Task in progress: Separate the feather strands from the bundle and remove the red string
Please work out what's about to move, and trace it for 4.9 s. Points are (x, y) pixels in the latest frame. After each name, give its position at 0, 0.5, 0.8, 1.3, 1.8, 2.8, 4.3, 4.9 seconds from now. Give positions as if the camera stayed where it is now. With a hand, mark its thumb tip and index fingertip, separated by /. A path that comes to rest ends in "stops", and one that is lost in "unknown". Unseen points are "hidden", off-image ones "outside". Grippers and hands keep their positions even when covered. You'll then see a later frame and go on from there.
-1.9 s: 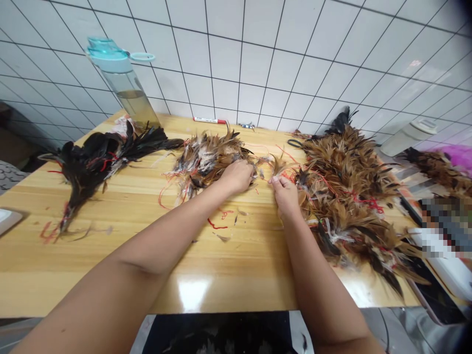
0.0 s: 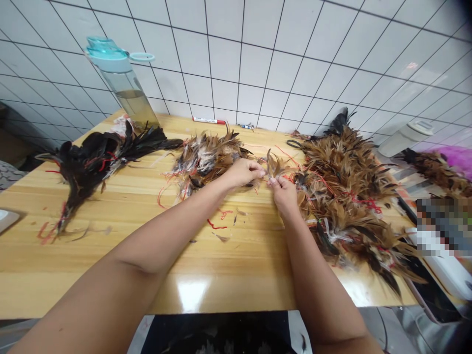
left hand: (266, 175)/(265, 177) (269, 182)/(272, 182) (270, 177)/(264, 183) (263, 175)/(264, 174) (252, 182)/(252, 183) (257, 171)/(258, 170) (262, 184)/(259, 182) (262, 177)/(264, 179)

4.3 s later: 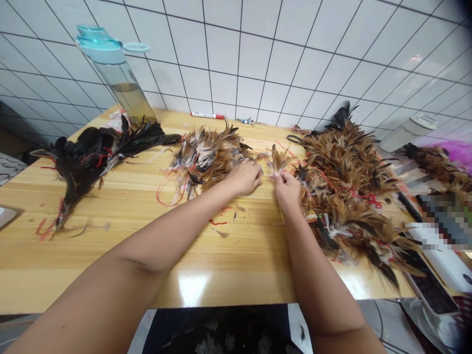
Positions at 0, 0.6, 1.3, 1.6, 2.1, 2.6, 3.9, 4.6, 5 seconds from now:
small tuft of brown feathers: (278, 162) (277, 163) (272, 165) (271, 165) (274, 166) (280, 162) (277, 160) (269, 162) (268, 162)
left hand: (262, 180)/(259, 178) (262, 173)/(264, 175) (261, 173)/(265, 176) (262, 173)/(266, 177) (262, 163)/(270, 160) (250, 161)/(254, 162) (263, 161)/(257, 162) (261, 166)/(256, 164) (260, 165)/(256, 163)
right hand: (275, 173)/(271, 179) (274, 174)/(270, 180) (270, 176)/(266, 181) (266, 177)/(264, 180) (267, 177)/(266, 182) (276, 172)/(271, 178) (274, 169)/(269, 175) (268, 173)/(265, 181) (268, 173)/(266, 181)

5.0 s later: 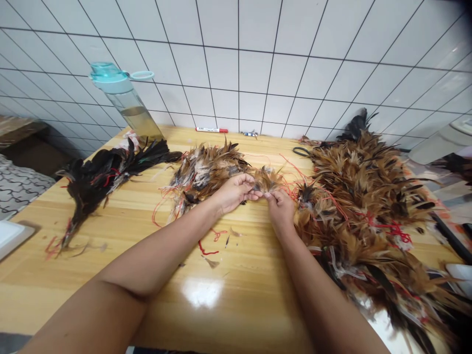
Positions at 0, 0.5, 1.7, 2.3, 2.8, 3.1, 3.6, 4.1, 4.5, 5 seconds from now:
small tuft of brown feathers: (267, 181) (264, 181) (276, 177) (274, 177) (270, 180) (269, 182) (280, 177) (276, 179) (275, 178) (270, 180)
left hand: (256, 185)/(253, 183) (259, 187)/(256, 182) (248, 181)/(251, 183) (252, 176)/(254, 175) (259, 185)/(262, 184) (259, 188)/(262, 188) (253, 186)/(254, 186) (253, 181)/(253, 184) (258, 186)/(259, 186) (265, 186)/(258, 187)
right hand: (267, 193)/(265, 201) (264, 193)/(265, 202) (273, 188)/(270, 193) (272, 189)/(269, 195) (266, 190)/(265, 198) (263, 192)/(265, 200) (273, 186)/(270, 192) (270, 189)/(269, 197) (269, 189)/(267, 197) (266, 191)/(268, 201)

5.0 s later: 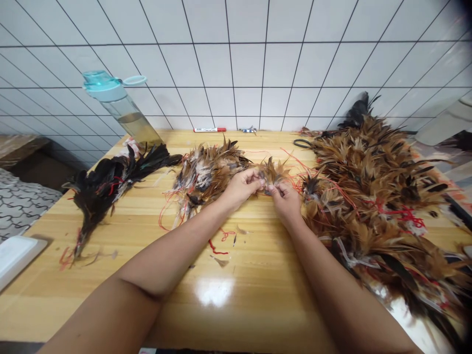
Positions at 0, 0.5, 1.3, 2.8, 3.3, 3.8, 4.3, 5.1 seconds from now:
small tuft of brown feathers: (272, 175) (272, 175) (269, 179) (284, 170) (280, 173) (272, 176) (281, 172) (282, 172)
left hand: (268, 182)/(261, 182) (265, 183)/(264, 182) (270, 189)/(266, 194) (269, 191)/(273, 192) (263, 186)/(264, 187) (264, 185)/(262, 186) (258, 179)/(262, 176) (264, 188)/(264, 189)
right hand: (270, 186)/(273, 196) (267, 187)/(270, 194) (265, 191)/(264, 199) (281, 181)/(277, 188) (279, 184)/(274, 190) (274, 186)/(271, 195) (278, 184)/(275, 190) (279, 184)/(276, 188)

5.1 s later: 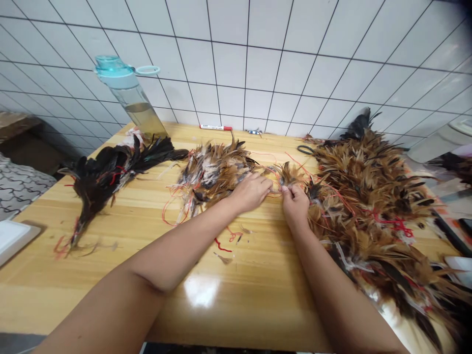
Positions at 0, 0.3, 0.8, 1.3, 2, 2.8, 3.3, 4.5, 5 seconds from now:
small tuft of brown feathers: (288, 176) (283, 179) (279, 182) (288, 176) (279, 181) (295, 175) (291, 174) (287, 176) (279, 180)
left hand: (270, 190)/(269, 191) (271, 189)/(269, 190) (271, 189)/(269, 188) (269, 179)/(269, 180) (276, 191)/(274, 188) (257, 175)/(262, 173) (270, 173)/(264, 169) (248, 187)/(262, 188) (257, 195)/(258, 196)
right hand: (284, 187)/(280, 191) (281, 189)/(282, 199) (274, 192)/(276, 199) (281, 188)/(283, 196) (274, 192)/(275, 201) (286, 184)/(281, 191) (286, 184)/(281, 191) (281, 187)/(277, 193) (274, 190)/(271, 198)

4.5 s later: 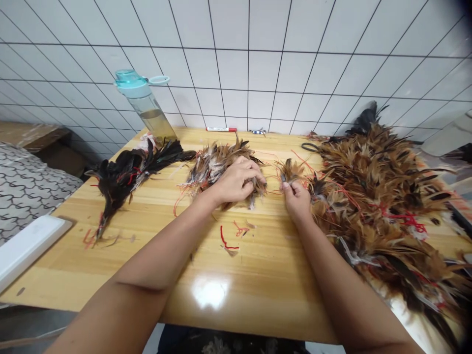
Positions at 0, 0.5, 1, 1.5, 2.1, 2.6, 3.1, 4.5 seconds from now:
small tuft of brown feathers: (290, 172) (283, 176) (275, 181) (280, 176) (283, 175) (272, 182) stops
left hand: (251, 183)/(265, 184) (261, 191)/(262, 193) (262, 187)/(261, 188) (261, 182)/(265, 179) (261, 193)/(262, 194) (262, 192)/(258, 195) (262, 183)/(265, 178) (263, 190)/(262, 193)
right hand: (284, 183)/(281, 190) (278, 187)/(275, 194) (272, 191)/(271, 198) (275, 188)/(274, 194) (278, 187)/(275, 193) (269, 194)/(271, 201) (272, 191)/(270, 198) (267, 192)/(267, 199)

